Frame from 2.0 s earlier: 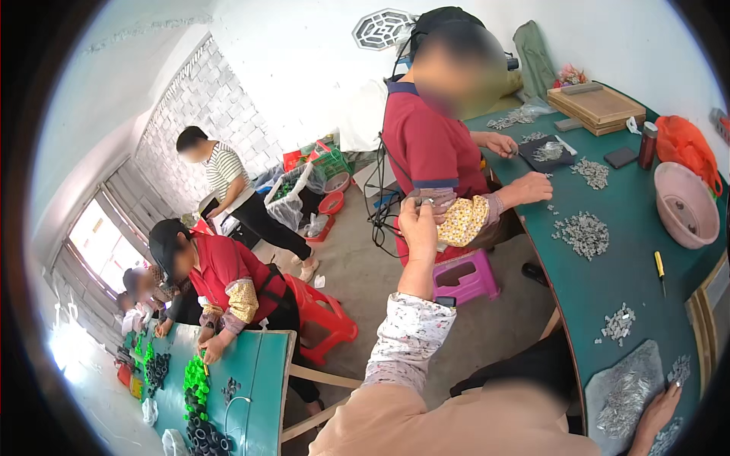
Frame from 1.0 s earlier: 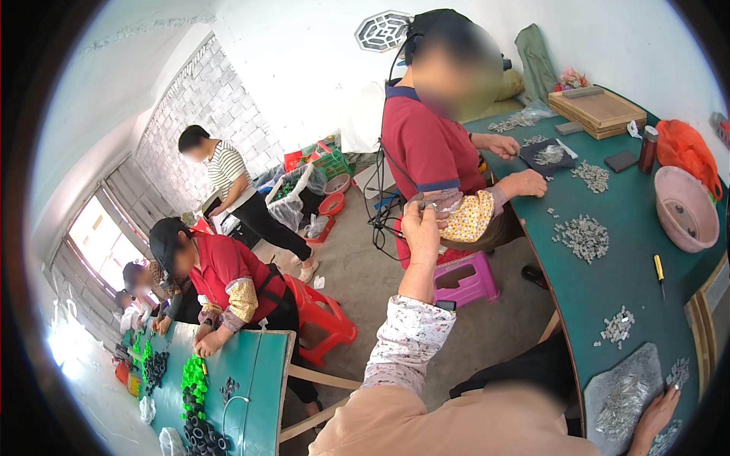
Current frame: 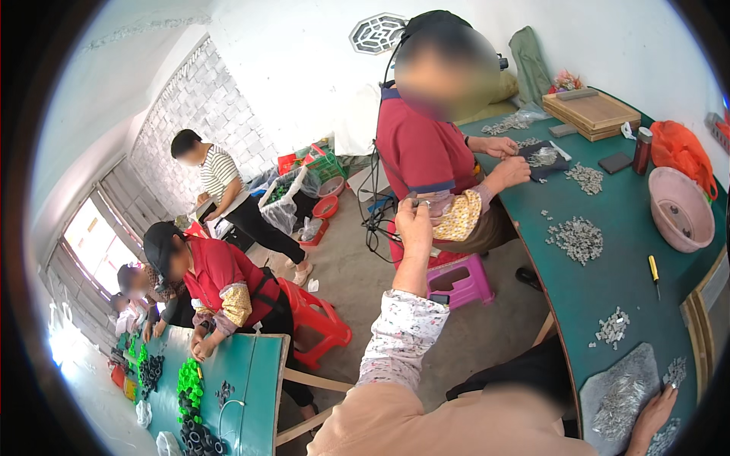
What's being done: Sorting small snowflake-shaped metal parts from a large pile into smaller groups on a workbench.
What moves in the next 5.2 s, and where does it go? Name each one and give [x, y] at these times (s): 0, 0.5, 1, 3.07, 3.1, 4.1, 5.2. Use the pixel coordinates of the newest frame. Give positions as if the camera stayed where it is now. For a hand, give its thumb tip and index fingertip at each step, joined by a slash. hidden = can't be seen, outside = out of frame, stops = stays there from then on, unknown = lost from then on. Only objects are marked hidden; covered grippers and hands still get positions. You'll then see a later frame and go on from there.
small gray metal link assembly: [414, 203] [417, 189] [421, 186] [578, 292] stops
left hand: [420, 201]/[423, 199] [426, 188]/[426, 185] [428, 184]/[426, 179] [583, 294]/[583, 297] stops

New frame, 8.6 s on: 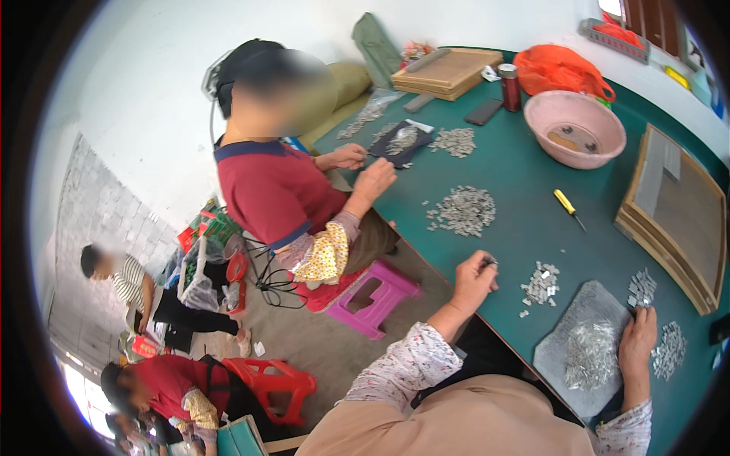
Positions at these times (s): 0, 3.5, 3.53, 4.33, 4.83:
small gray metal link assembly: [487, 262] [593, 235] [599, 250] [608, 282] [607, 280]
left hand: [494, 263]/[495, 263] [594, 240]/[596, 234] [599, 251]/[600, 247] [604, 278]/[610, 287] [602, 272]/[610, 284]
right hand: [636, 320]/[640, 309] [594, 349]/[598, 342] [592, 350]/[596, 343] [633, 287]/[634, 280] [628, 283]/[629, 273]

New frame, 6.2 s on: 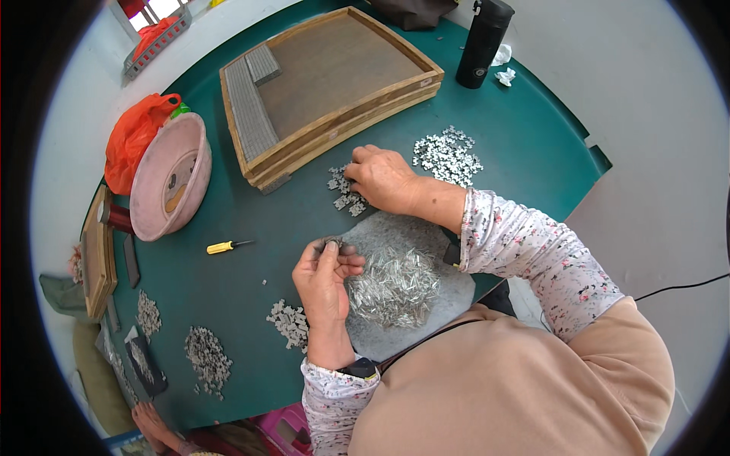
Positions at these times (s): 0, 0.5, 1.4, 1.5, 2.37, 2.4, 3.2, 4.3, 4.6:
left hand: [331, 242]/[338, 241] [329, 241]/[334, 239] [317, 240]/[324, 237] [316, 239]/[322, 235] [325, 238]/[332, 237] [325, 238]/[331, 237] [308, 239]/[325, 234] [321, 239]/[326, 235] [325, 239]/[333, 233]
right hand: [356, 184]/[354, 175] [349, 225]/[344, 219] [401, 209]/[395, 195] [399, 208]/[396, 197] [363, 201]/[367, 175] [363, 202]/[367, 176] [365, 203]/[372, 184] [407, 222]/[404, 217] [406, 236]/[404, 229]

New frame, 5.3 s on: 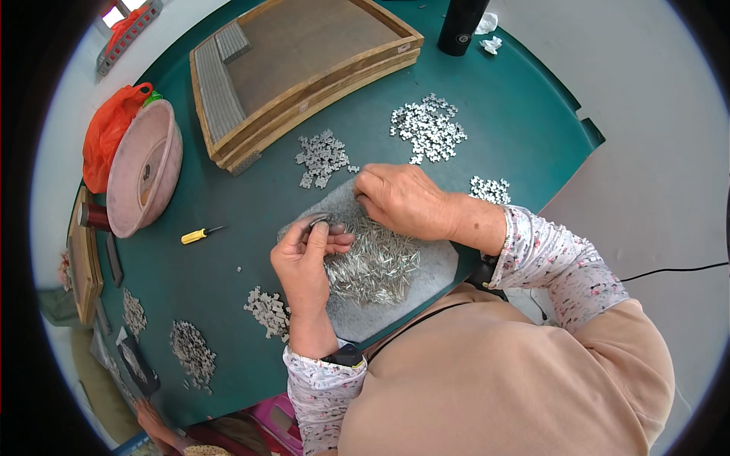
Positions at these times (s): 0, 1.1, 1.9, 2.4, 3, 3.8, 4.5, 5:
small gray metal link assembly: [319, 220] [332, 227] [315, 222] [313, 218] [311, 220] [339, 223] [333, 226] [309, 221]
left hand: [322, 223]/[326, 215] [338, 227]/[344, 224] [316, 222]/[324, 220] [306, 219]/[317, 219] [310, 220]/[319, 221] [340, 226]/[345, 220] [340, 226]/[345, 229] [308, 220]/[316, 223]
right hand: [367, 200]/[366, 192] [348, 229]/[348, 214] [375, 201]/[366, 188] [372, 219]/[365, 212] [361, 222]/[364, 209] [343, 207]/[346, 196] [346, 235]/[347, 218] [335, 227]/[316, 206]

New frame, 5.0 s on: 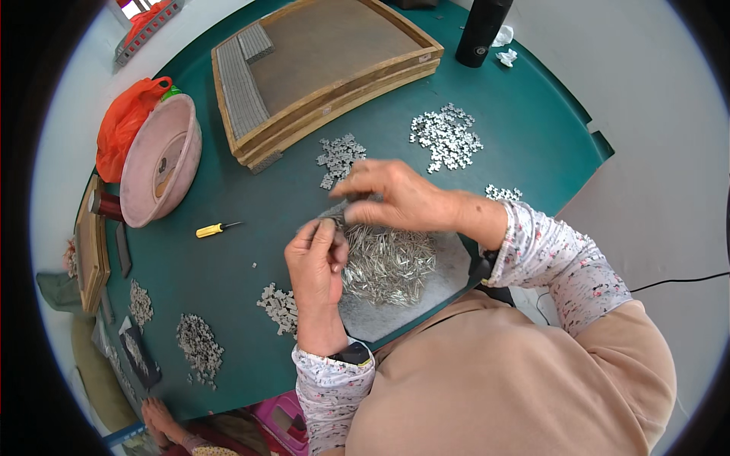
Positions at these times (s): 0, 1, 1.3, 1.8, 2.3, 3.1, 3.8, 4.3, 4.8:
small gray metal link assembly: [330, 221] [308, 217] [310, 224] [317, 219] [328, 218] [333, 219] [326, 222] [335, 219] [326, 219]
left hand: [328, 221]/[337, 224] [281, 216]/[304, 224] [300, 216]/[309, 219] [311, 217]/[317, 217] [329, 219]/[333, 214] [338, 221]/[343, 216] [323, 220]/[330, 219] [337, 220]/[342, 213] [326, 218]/[332, 220]
right hand: [356, 228]/[338, 207] [331, 184]/[325, 174] [363, 199]/[358, 190] [368, 192]/[358, 181] [358, 208]/[351, 197] [354, 215]/[350, 207] [388, 176]/[381, 173] [353, 218]/[345, 205] [382, 194]/[374, 183]

